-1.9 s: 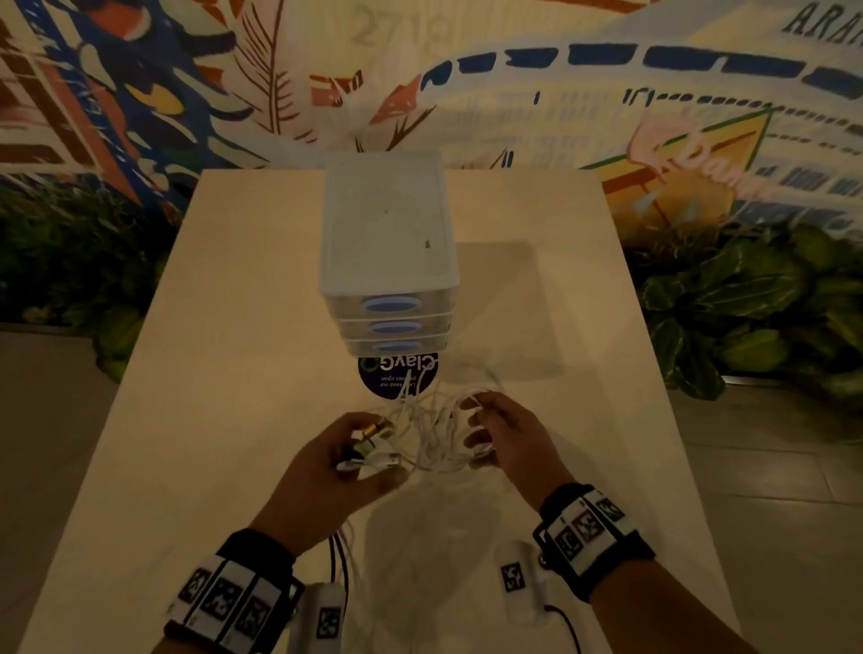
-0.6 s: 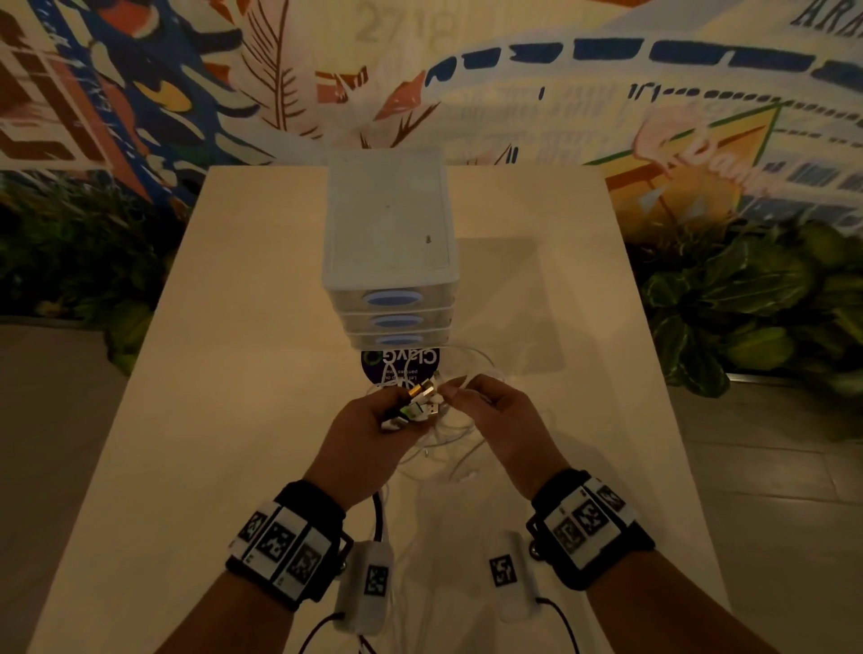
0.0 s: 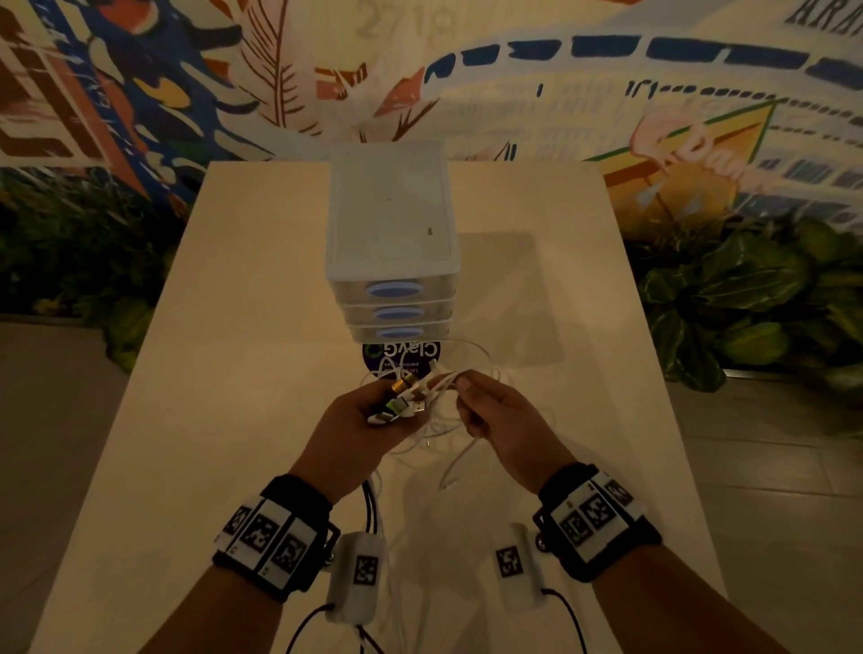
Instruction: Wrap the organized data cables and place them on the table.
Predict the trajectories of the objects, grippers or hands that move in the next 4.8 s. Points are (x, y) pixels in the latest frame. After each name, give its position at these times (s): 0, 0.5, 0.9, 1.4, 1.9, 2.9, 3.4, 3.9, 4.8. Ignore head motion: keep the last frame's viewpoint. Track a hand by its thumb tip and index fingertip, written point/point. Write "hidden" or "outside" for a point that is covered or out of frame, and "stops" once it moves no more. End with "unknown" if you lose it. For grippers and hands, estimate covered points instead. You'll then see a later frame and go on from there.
bundle of black and white data cables: (398, 403) (393, 407) (399, 410) (345, 397) (335, 399) (337, 389) (371, 396) (413, 403) (410, 383)
tangle of white cables: (445, 409) (441, 414) (438, 415) (429, 408) (419, 407) (417, 398) (430, 412) (433, 418) (438, 411)
left hand: (422, 412)/(428, 395) (409, 406)/(422, 398) (423, 414)/(421, 417) (368, 391)/(369, 407) (359, 398)/(364, 428) (389, 386)/(383, 398) (409, 442)/(405, 364) (439, 406)/(444, 387) (442, 385)/(440, 369)
right hand: (465, 374)/(448, 394) (464, 381)/(438, 395) (468, 388)/(427, 398) (505, 397)/(494, 430) (465, 430)/(485, 414) (420, 433)/(400, 415) (427, 403)/(424, 399) (459, 340)/(447, 350) (465, 377)/(473, 402)

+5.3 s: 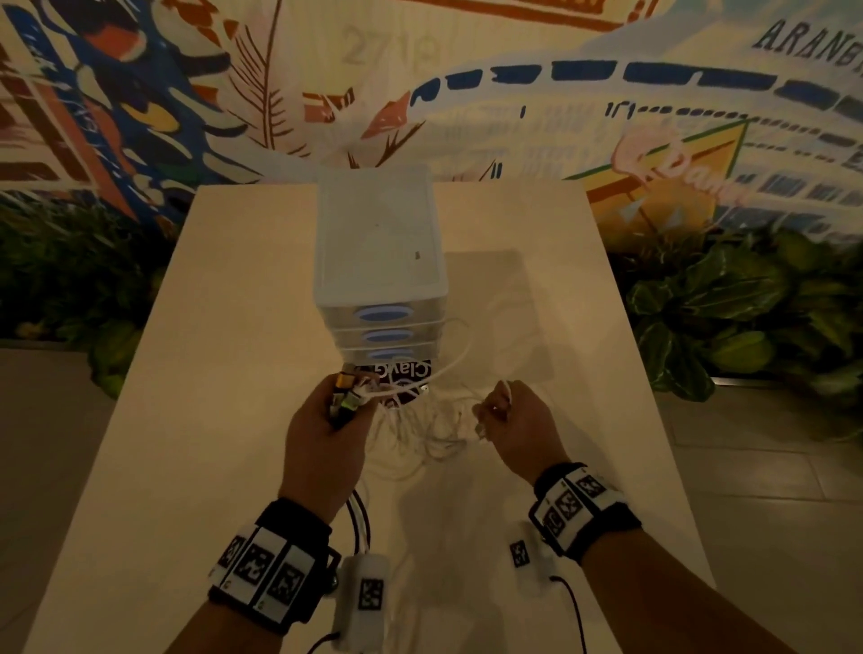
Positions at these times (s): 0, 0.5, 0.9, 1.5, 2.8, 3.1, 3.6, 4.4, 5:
bundle of black and white data cables: (348, 398) (345, 401) (389, 405) (404, 449) (366, 453) (379, 465) (370, 484) (348, 475) (297, 480)
tangle of white cables: (423, 418) (432, 408) (434, 420) (417, 405) (446, 417) (427, 422) (402, 424) (393, 439) (383, 436)
left hand: (371, 396)/(378, 381) (378, 392)/(383, 381) (421, 413)/(423, 395) (420, 453)/(424, 433) (378, 454)/(374, 447) (381, 469)/(377, 439) (373, 493)/(380, 480) (346, 473)/(355, 459) (287, 487)/(280, 437)
right hand: (478, 407)/(500, 414) (494, 410)/(514, 426) (430, 432)/(444, 419) (456, 413)/(472, 414) (545, 393)/(557, 410) (509, 400)/(508, 436) (425, 460)/(432, 455) (525, 375)/(519, 375) (538, 411)/(535, 424)

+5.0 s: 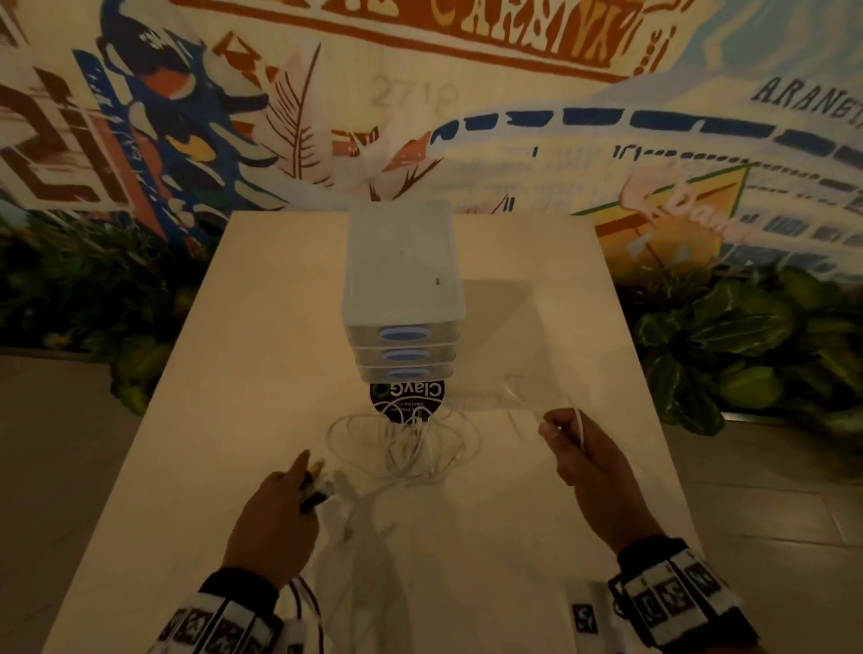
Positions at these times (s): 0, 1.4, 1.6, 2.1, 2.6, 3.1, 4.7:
bundle of black and white data cables: (314, 490) (389, 460) (449, 481) (447, 448) (358, 392) (485, 455) (320, 630)
tangle of white cables: (407, 442) (451, 461) stops
left hand: (305, 496)/(301, 447) (407, 452)/(419, 484) (456, 487)/(468, 517) (473, 436)/(502, 426) (386, 377)/(413, 409) (528, 449)/(524, 474) (346, 647)/(335, 647)
right hand: (549, 430)/(545, 443) (653, 416)/(643, 408) (621, 422)/(577, 433) (527, 439)/(524, 436) (513, 486)/(525, 506) (598, 446)/(604, 473) outside

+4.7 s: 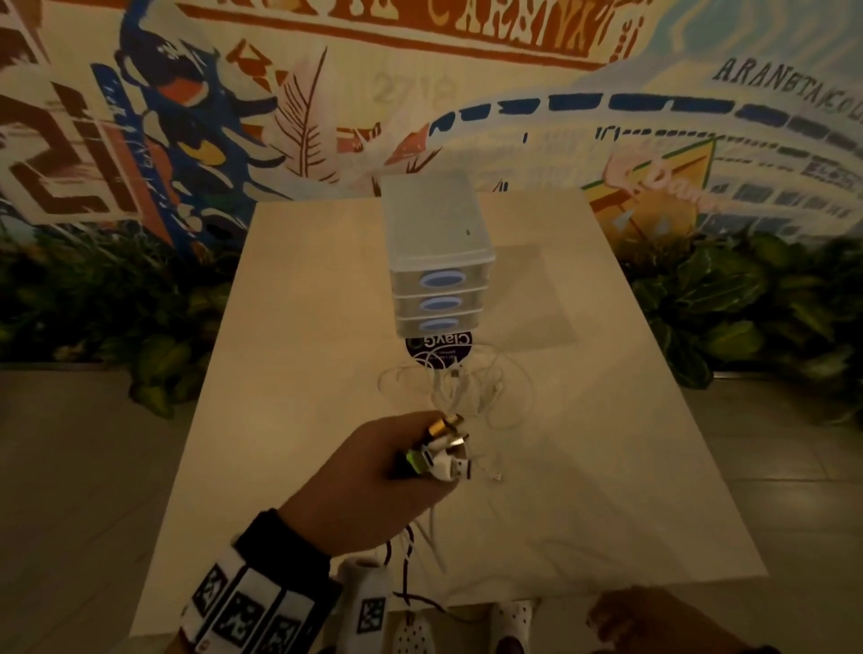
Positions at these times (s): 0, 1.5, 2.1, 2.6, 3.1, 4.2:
bundle of black and white data cables: (434, 458) (472, 369) (490, 375) (494, 363) (525, 410) (459, 393)
left hand: (457, 466)/(447, 471) (520, 340)/(518, 355) (536, 370)/(551, 388) (539, 352)/(547, 385) (534, 417)/(547, 402) (519, 371)/(519, 375)
right hand: (604, 624)/(608, 652) (450, 465)/(450, 480) (502, 444)/(473, 449) (581, 437)/(570, 381) (488, 374)/(471, 381) (466, 468)/(461, 463)

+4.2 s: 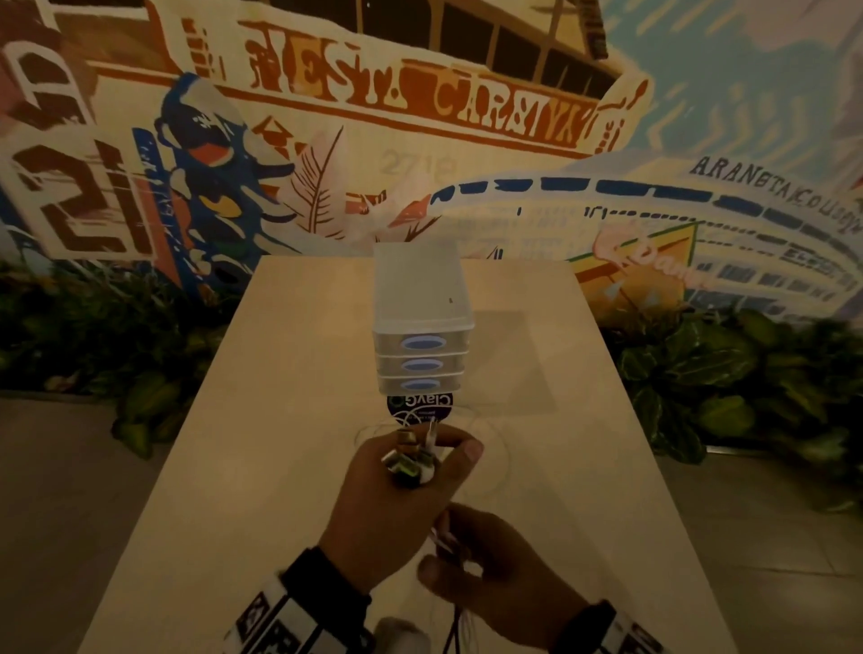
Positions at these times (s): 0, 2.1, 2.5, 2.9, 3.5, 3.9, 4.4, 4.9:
bundle of black and white data cables: (413, 465) (366, 408) (353, 438) (351, 450) (391, 458) (398, 467) (390, 455) (377, 454)
tangle of white cables: (483, 452) (483, 452) (483, 452) (483, 452) (411, 382) (413, 379) (425, 380) (439, 376)
left hand: (469, 448)/(471, 451) (411, 402)/(411, 426) (383, 433)/(395, 452) (373, 449)/(389, 465) (407, 464)/(412, 469) (411, 473)/(400, 481) (408, 457)/(397, 471) (396, 453)/(400, 454)
right hand: (414, 544)/(409, 539) (530, 632)/outside (425, 499)/(411, 468) (453, 455)/(450, 454) (442, 442)/(434, 448) (439, 446)/(435, 447) (428, 458)/(431, 442) (439, 439)/(441, 449)

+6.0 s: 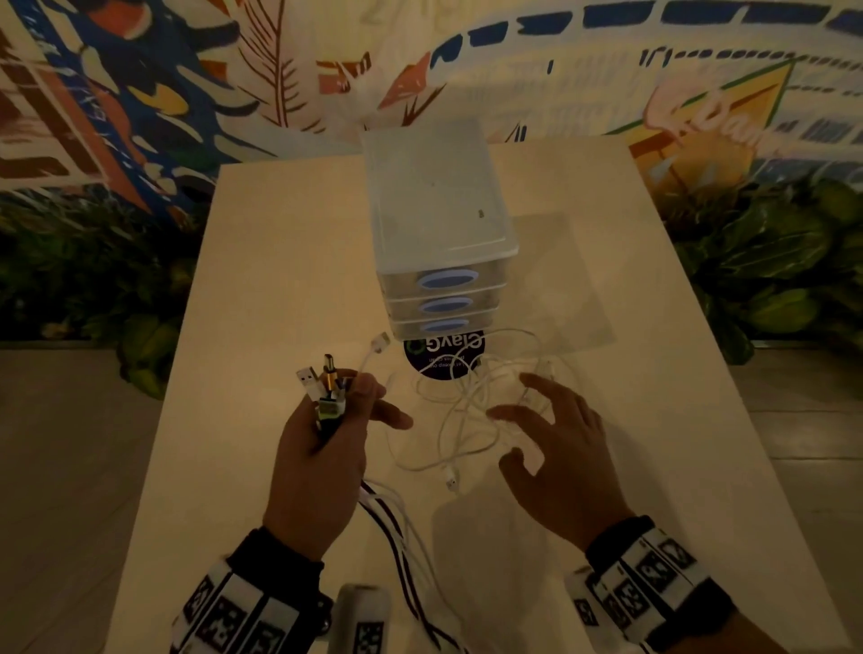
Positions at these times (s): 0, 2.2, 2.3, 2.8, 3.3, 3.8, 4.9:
bundle of black and white data cables: (328, 402) hidden hidden (484, 498) (515, 533) (456, 442) (508, 390)

